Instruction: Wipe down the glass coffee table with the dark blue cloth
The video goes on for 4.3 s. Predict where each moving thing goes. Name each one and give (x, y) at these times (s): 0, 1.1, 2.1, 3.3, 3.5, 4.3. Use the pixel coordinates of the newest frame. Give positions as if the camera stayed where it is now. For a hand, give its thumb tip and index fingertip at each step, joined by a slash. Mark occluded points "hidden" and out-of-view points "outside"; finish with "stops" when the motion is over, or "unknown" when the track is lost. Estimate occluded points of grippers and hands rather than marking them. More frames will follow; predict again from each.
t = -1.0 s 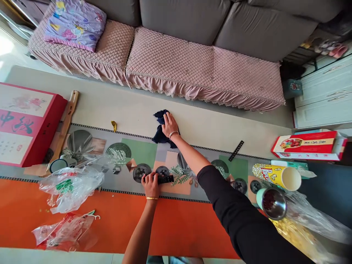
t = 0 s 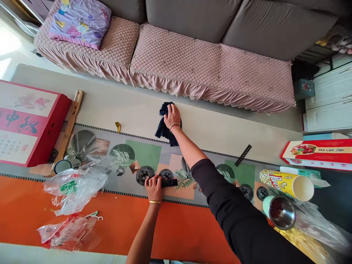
dark blue cloth: (165, 123) (160, 117) (155, 121) (146, 148) (148, 143) (148, 139)
right hand: (166, 115)/(168, 106) (158, 115)/(158, 104) (152, 120)/(150, 108) (143, 150)/(136, 141) (146, 142)/(139, 132) (145, 136)/(142, 125)

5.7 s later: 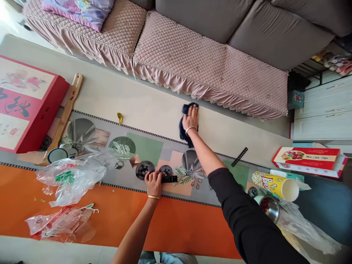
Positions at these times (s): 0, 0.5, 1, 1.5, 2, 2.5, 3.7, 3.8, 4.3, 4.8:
dark blue cloth: (187, 122) (120, 143) (188, 136) (148, 108) (100, 150) (192, 132) (141, 165) (151, 169) (206, 186) (196, 160)
black remote control: (166, 179) (166, 179) (167, 179) (167, 179) (167, 179) (167, 178) (149, 197) (150, 196) (152, 198) (153, 196)
small yellow wrapper: (120, 117) (100, 140) (93, 148) (93, 148) (84, 156) hidden hidden hidden hidden hidden
left hand: (160, 177)/(163, 174) (158, 176)/(162, 174) (159, 176)/(162, 174) (162, 175)/(163, 175) (160, 176)/(163, 174) (159, 177)/(163, 174) (143, 202)/(144, 194) (144, 203)/(146, 194) stops
right hand: (186, 115)/(192, 107) (115, 146)/(111, 133) (191, 125)/(195, 115) (142, 97)/(146, 86) (99, 153)/(88, 142) (197, 127)/(200, 117) (141, 170)/(139, 156) (154, 173)/(152, 159) (212, 183)/(218, 172) (197, 151)/(205, 144)

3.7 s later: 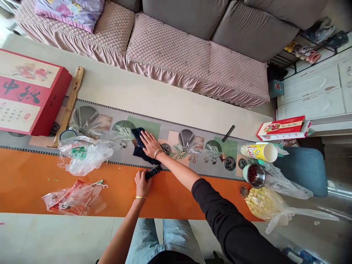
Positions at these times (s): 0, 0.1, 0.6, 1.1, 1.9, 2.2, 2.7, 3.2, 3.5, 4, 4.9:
dark blue cloth: (143, 144) (152, 147) (202, 161) (191, 139) (131, 139) (166, 144) (210, 174) (204, 154) (158, 140) (194, 135) (219, 155)
right hand: (144, 148)/(141, 136) (155, 150)/(152, 138) (207, 157)/(211, 147) (192, 130)/(197, 124) (129, 139)/(128, 127) (170, 141)/(170, 129) (219, 171)/(226, 167) (207, 146)/(214, 143) (156, 141)/(160, 130) (197, 131)/(200, 121) (225, 157)/(232, 154)

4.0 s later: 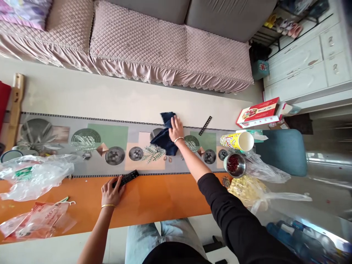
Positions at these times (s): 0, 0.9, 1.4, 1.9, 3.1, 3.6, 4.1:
dark blue cloth: (167, 133) (197, 149) (192, 128) (106, 147) (195, 165) (173, 166) (114, 167)
right hand: (170, 128)/(171, 118) (203, 150)/(210, 146) (192, 119)/(199, 114) (103, 148)/(101, 135) (199, 165)/(205, 156) (174, 165)/(181, 156) (116, 171)/(114, 158)

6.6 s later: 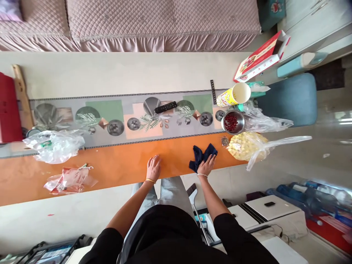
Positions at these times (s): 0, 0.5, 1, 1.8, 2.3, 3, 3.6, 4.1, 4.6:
dark blue cloth: (201, 157) (145, 155) (117, 157) (110, 154) (96, 155) (99, 159) (96, 164) (102, 162) (102, 162)
small white cup with dark rim: (33, 134) (33, 134) (33, 134) (33, 134) (33, 134) (42, 135) (33, 133) (151, 148) (178, 134)
left hand: (158, 166)/(162, 158) (128, 175)/(131, 165) (122, 175)/(119, 165) (112, 173)/(110, 163) (82, 164)/(87, 160) (51, 136)/(42, 128) (40, 138)/(30, 122) (151, 152)/(152, 134) (139, 152)/(135, 138)
right hand: (203, 161)/(210, 154) (143, 158)/(147, 147) (119, 163)/(117, 154) (113, 164)/(109, 154) (97, 160)/(89, 150) (105, 163)/(94, 154) (105, 165)/(99, 152) (147, 153)/(153, 140) (174, 137)/(180, 129)

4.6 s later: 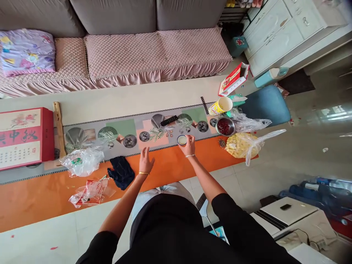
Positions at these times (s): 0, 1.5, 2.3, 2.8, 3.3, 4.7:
dark blue cloth: (122, 172) (124, 169) (117, 143) (100, 169) (85, 179) (71, 198)
small white cup with dark rim: (183, 140) (192, 139) stops
clear plastic bag with green print: (83, 161) (83, 161) (83, 161) (67, 176) (2, 227) (40, 220)
clear plastic bag with red print: (90, 192) (90, 192) (90, 192) (90, 192) (53, 186) (32, 186)
white dental floss pick: (109, 178) (109, 178) (109, 178) (102, 189) (94, 201) hidden
left hand: (153, 158)/(149, 147) (128, 176)/(128, 169) (135, 165)/(134, 158) (122, 187)/(119, 180) (116, 186)/(113, 181) (86, 210)/(84, 205)
right hand: (180, 143)/(184, 136) (127, 175)/(128, 165) (116, 146)/(113, 137) (92, 176)/(89, 173) (90, 178)/(85, 177) (81, 199)/(71, 196)

